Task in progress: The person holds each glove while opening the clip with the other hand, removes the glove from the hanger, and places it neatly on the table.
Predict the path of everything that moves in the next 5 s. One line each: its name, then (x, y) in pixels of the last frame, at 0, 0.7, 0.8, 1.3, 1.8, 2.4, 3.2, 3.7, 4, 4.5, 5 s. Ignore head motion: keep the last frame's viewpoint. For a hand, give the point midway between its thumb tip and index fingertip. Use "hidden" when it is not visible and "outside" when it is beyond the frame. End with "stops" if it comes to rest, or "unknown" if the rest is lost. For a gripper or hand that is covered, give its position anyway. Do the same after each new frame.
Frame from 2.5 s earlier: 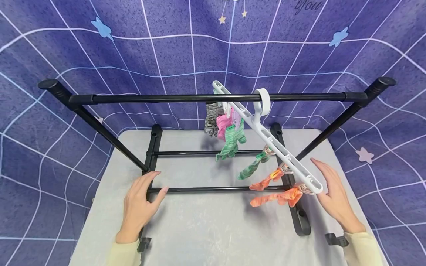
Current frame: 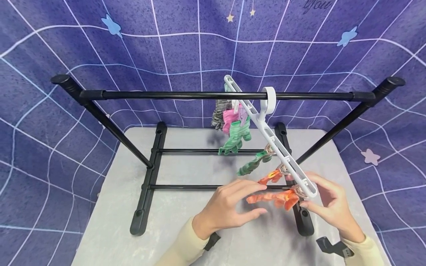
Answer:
orange knit glove: (277, 198) (283, 204) (284, 203) (287, 202) (289, 207) (290, 208) (290, 212) (290, 215) stops
left hand: (261, 200) (275, 202) (276, 202) (275, 196) (276, 197) (278, 198) (277, 198) (281, 201) stops
right hand: (293, 189) (294, 191) (293, 192) (292, 194) (295, 196) stops

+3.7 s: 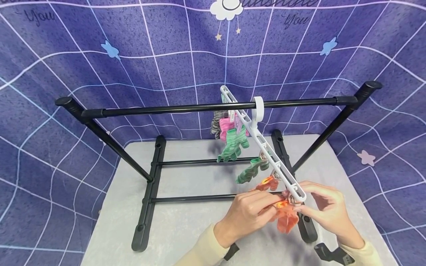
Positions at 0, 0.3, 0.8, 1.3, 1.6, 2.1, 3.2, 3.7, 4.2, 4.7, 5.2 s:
orange knit glove: (286, 217) (286, 218) (286, 219) (285, 218) (284, 217) (283, 218) (278, 218) (272, 222) (268, 222) (266, 225) (258, 224)
left hand: (278, 204) (278, 206) (277, 204) (277, 204) (275, 203) (274, 203) (269, 205) (264, 208) (260, 209) (257, 212) (248, 210)

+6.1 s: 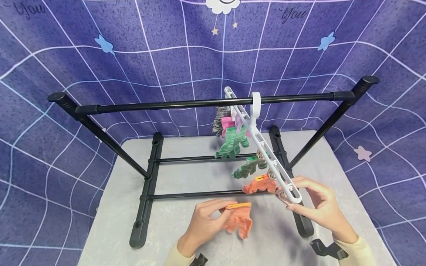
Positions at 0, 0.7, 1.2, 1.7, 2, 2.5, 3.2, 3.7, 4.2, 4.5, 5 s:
orange knit glove: (239, 219) (227, 217) (218, 214) (211, 216) (208, 217) (202, 217) (194, 221) (188, 224) (178, 227) (174, 228) (170, 227)
left hand: (228, 207) (216, 205) (208, 203) (201, 202) (197, 202) (191, 202) (182, 203) (177, 206) (171, 209) (169, 208) (164, 205)
right hand: (283, 197) (286, 176) (274, 173) (264, 180) stops

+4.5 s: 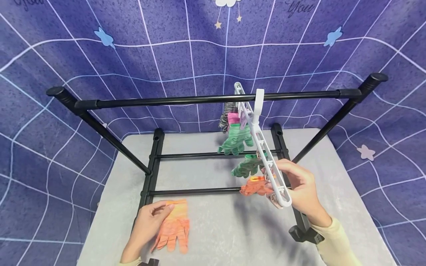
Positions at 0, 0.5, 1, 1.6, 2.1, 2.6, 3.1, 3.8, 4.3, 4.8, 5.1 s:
orange knit glove: (174, 225) (170, 223) (167, 223) (167, 222) (166, 223) (167, 224) (161, 225) stops
left hand: (169, 205) (165, 201) (162, 199) (158, 203) (155, 204) (155, 205) (156, 205) (158, 203) (174, 196) (199, 191) (209, 187)

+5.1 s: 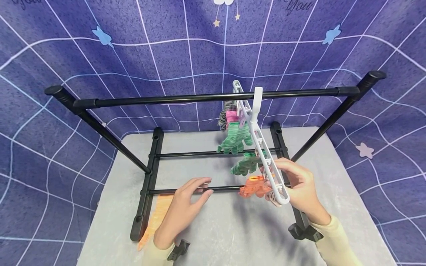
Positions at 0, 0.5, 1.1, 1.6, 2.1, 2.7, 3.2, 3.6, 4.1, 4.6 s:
left hand: (208, 186) (225, 181) (240, 181) (249, 180) (250, 181) stops

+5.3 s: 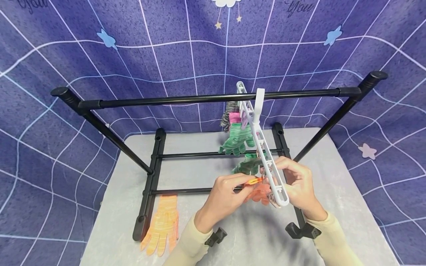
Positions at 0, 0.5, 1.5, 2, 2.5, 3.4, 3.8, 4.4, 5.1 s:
orange knit glove: (259, 191) (258, 191) (258, 191) (256, 192) (253, 193) (248, 196) (246, 198) (245, 199) (236, 202)
left hand: (251, 182) (250, 181) (250, 183) (249, 184) (248, 185) (243, 187) (240, 189) (239, 191) (230, 195)
right hand: (263, 178) (263, 177) (262, 178) (261, 180) (262, 179) (261, 179) (260, 179) (261, 179) (274, 157)

